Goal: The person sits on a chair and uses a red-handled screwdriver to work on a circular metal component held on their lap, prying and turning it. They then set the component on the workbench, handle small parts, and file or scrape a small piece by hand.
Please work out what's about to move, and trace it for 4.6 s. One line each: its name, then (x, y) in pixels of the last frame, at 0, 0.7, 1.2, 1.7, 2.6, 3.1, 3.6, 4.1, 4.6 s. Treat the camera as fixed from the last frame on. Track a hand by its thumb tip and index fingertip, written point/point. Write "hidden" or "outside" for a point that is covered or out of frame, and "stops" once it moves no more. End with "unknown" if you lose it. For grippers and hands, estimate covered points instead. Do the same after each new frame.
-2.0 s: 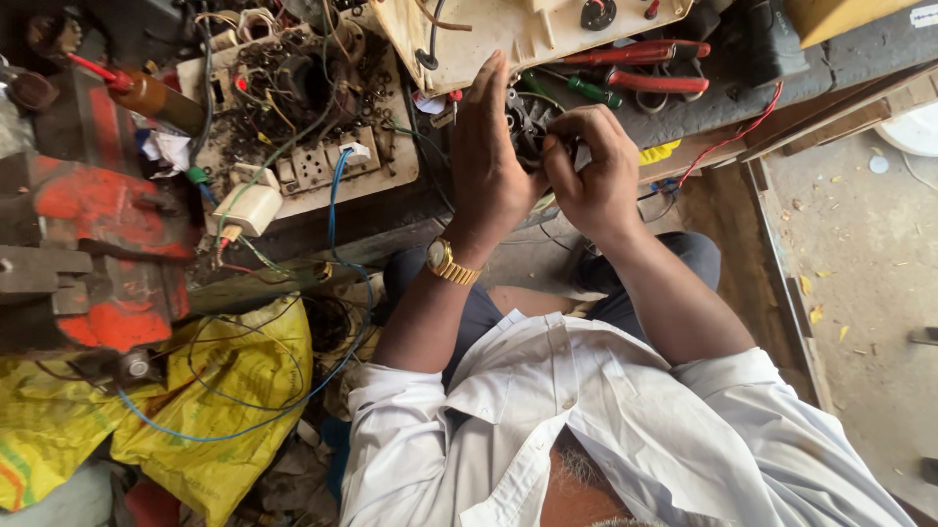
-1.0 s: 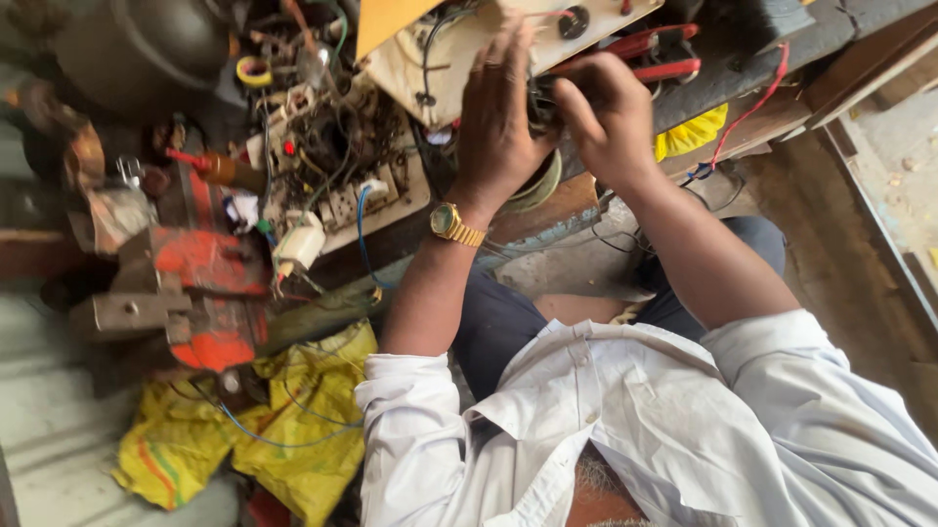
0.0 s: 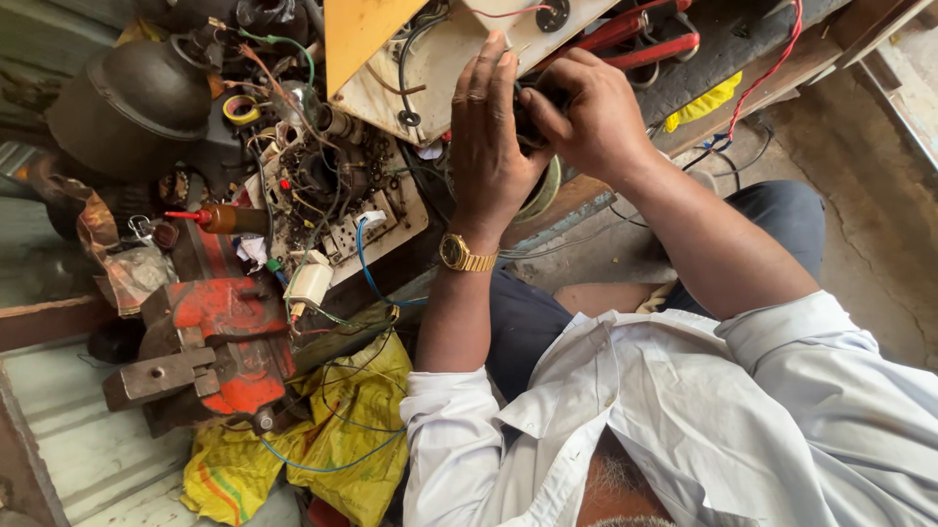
round finned metal motor: (525, 146) (528, 144) (503, 136) (529, 152) (528, 148) (537, 133) (548, 129) stops
red-handled screwdriver: (598, 38) (598, 38) (598, 38) (598, 38) (598, 38) (618, 31) outside (602, 116) (599, 118)
left hand: (553, 114)/(508, 55) (575, 131)/(512, 55) (564, 148)/(454, 69) (591, 175)/(497, 103) (586, 168)/(478, 104) (595, 143)/(477, 102) (622, 139)/(488, 95) stops
right hand: (529, 99)/(539, 93) (543, 108)/(543, 90) (596, 118)/(600, 100) (621, 107)/(624, 95) (627, 116)/(631, 107) (695, 16)/outside outside (710, 73)/outside (731, 94)/outside

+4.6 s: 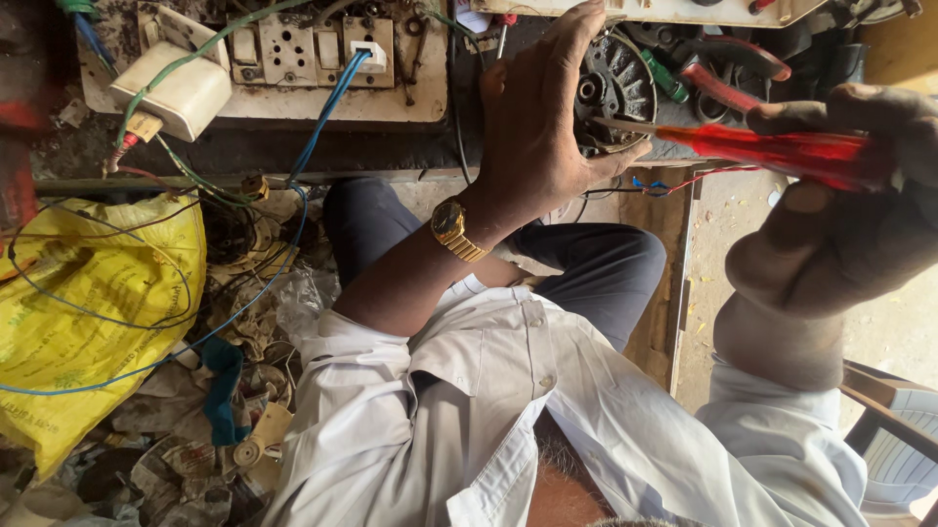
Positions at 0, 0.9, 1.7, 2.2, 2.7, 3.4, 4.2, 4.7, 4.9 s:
round finned metal motor: (608, 94) (608, 93) (607, 99) (607, 113) (600, 96) (606, 98) stops
red-handled screwdriver: (736, 143) (720, 159) (708, 148) (717, 154) (705, 119) (718, 142) (739, 135) stops
left hand: (642, 150)/(591, 16) (643, 149)/(592, 18) (640, 160)/(594, 26) (625, 179)/(586, 46) (631, 147)/(585, 5) (635, 153)/(590, 16) (646, 145)/(606, 12) stops
right hand: (800, 190)/(890, 109) (789, 200)/(892, 158) (929, 239)/(817, 170) (846, 247)/(823, 244) outside/(835, 162) (900, 159)/(835, 146) (788, 161)/(810, 98) (799, 167)/(816, 106) (771, 180)/(827, 97)

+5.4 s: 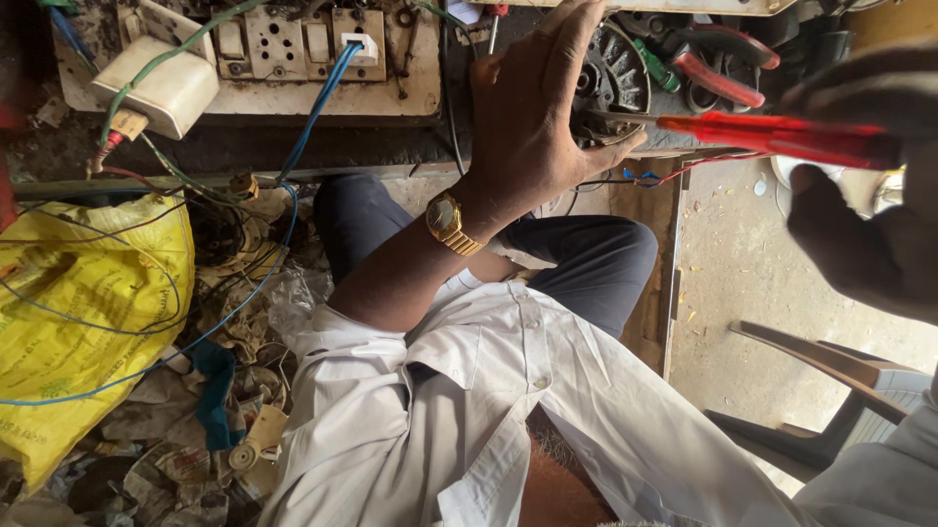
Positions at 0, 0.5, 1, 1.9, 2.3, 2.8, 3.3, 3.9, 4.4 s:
round finned metal motor: (601, 83) (601, 84) (601, 83) (601, 84) (601, 84) (598, 84) (586, 92) (575, 89) (570, 89)
red-handled screwdriver: (736, 130) (735, 135) (736, 135) (740, 130) (745, 121) (741, 117) (729, 126) (707, 132) (700, 138)
left hand: (638, 138)/(597, 2) (638, 141)/(596, 4) (639, 141)/(595, 6) (638, 140)/(594, 4) (638, 137)/(592, 4) (636, 140)/(590, 0) (573, 119)/(580, 56) (558, 123)/(564, 93) (549, 120)/(556, 98)
right hand: (798, 170)/(817, 104) (794, 172)/(824, 113) (799, 174)/(829, 111) (790, 155)/(816, 94) (785, 170)/(847, 90) (759, 163)/(831, 75) (756, 160)/(841, 82) (742, 162)/(775, 103) (721, 164)/(781, 101)

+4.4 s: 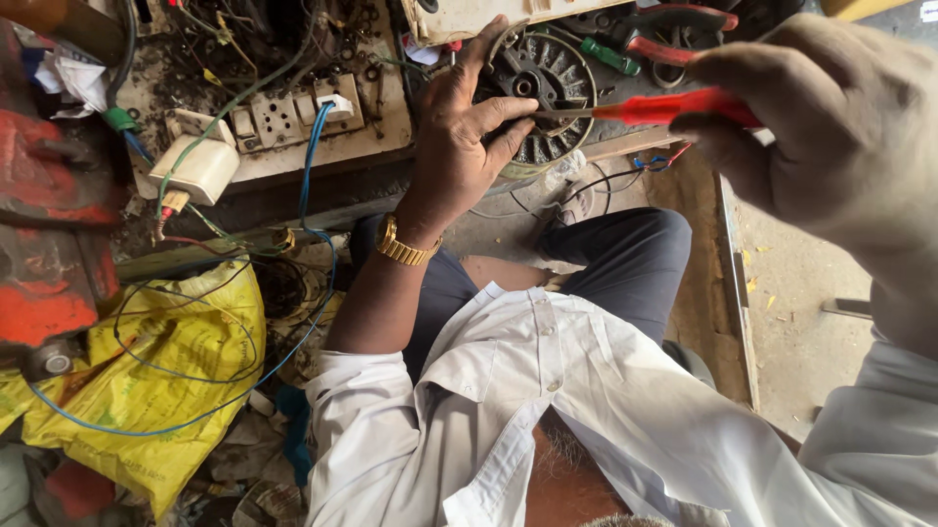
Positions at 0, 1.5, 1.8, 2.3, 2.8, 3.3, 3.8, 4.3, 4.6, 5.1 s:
round finned metal motor: (538, 97) (519, 98) (519, 98) (519, 98) (519, 100) (541, 87) (555, 85) stops
red-handled screwdriver: (654, 110) (604, 11) (597, 10) (583, 12) (610, 30) outside (673, 27) (664, 3) (662, 6) (647, 11)
left hand: (534, 129)/(534, 108) (590, 181)/(590, 178) (561, 120)/(563, 111) (537, 161)/(548, 141) (516, 152)/(425, 86) (584, 121)/(486, 34) (611, 138)/(527, 24) (608, 139)/(550, 49) (609, 143)/(548, 51) (620, 150)/(513, 34)
right hand: (686, 129)/(713, 58) (625, 38)/(638, 23) (616, 35)/(630, 23) (603, 46)/(616, 31) (623, 58)/(639, 31) outside (724, 22)/outside outside (712, 6)/outside outside

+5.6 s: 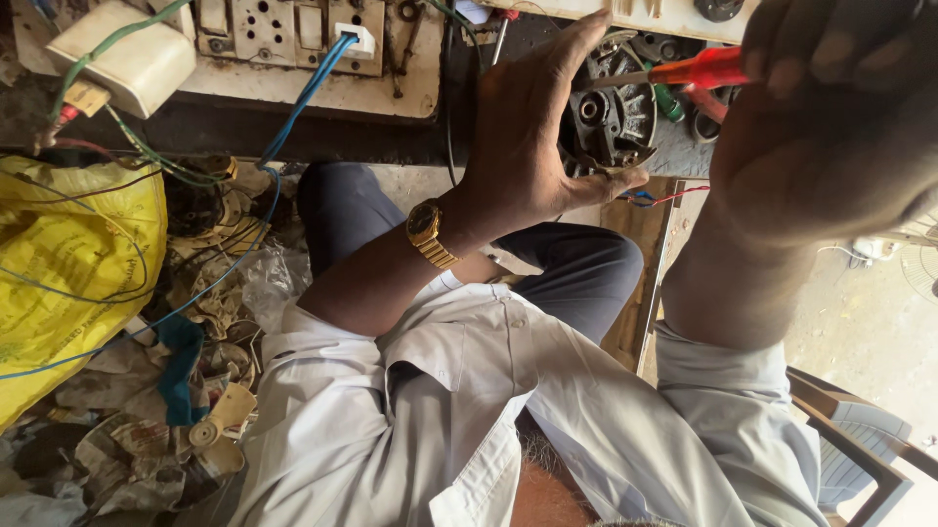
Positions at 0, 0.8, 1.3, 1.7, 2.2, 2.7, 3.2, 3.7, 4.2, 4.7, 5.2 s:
red-handled screwdriver: (718, 67) (717, 80) (682, 46) (674, 60) (681, 65) (688, 69) (696, 74) (698, 72) (701, 73) stops
left hand: (641, 182)/(593, 22) (645, 186)/(592, 33) (636, 168)/(588, 26) (626, 164)/(576, 26) (626, 164)/(577, 27) (628, 166)/(580, 21) (629, 164)/(577, 21) (627, 168)/(578, 25) (629, 166)/(580, 27) (624, 163)/(575, 20) (617, 160)/(573, 22)
right hand: (926, 86)/(849, 86) (906, 129)/(873, 156) (856, 86)/(874, 121) (759, 124)/(778, 148) (741, 131)/(761, 146) (738, 129)/(754, 140) (732, 130)/(746, 133) (727, 132)/(740, 128) (730, 131)/(738, 123) (732, 129)/(738, 114) (766, 129)/(772, 106)

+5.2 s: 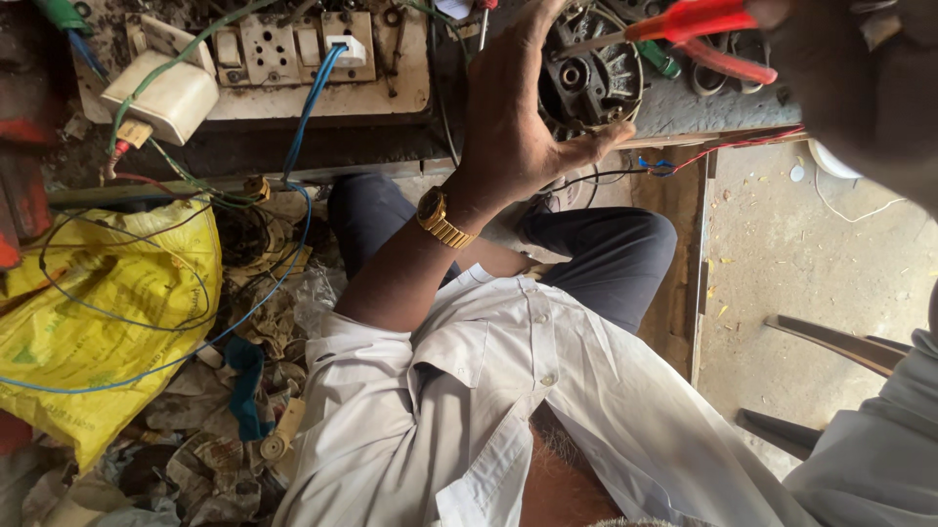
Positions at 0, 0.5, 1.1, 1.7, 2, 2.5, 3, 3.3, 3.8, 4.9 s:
round finned metal motor: (588, 75) (583, 71) (574, 66) (568, 61) (580, 55) (591, 52) (591, 55) stops
left hand: (622, 129)/(552, 0) (616, 126)/outside (601, 113)/outside (600, 101)/outside (621, 99)/outside (637, 102)/outside (643, 102)/outside (646, 101)/outside (642, 105)/outside (643, 109)/outside
right hand: (766, 67)/(766, 42) (785, 40)/(774, 20) (749, 31)/(784, 30) (692, 22)/(713, 15) (670, 54)/(687, 31) (589, 36)/(580, 31) (594, 40)/(589, 32) (585, 50)/(588, 35) (601, 50)/(585, 39) (593, 56)/(578, 34)

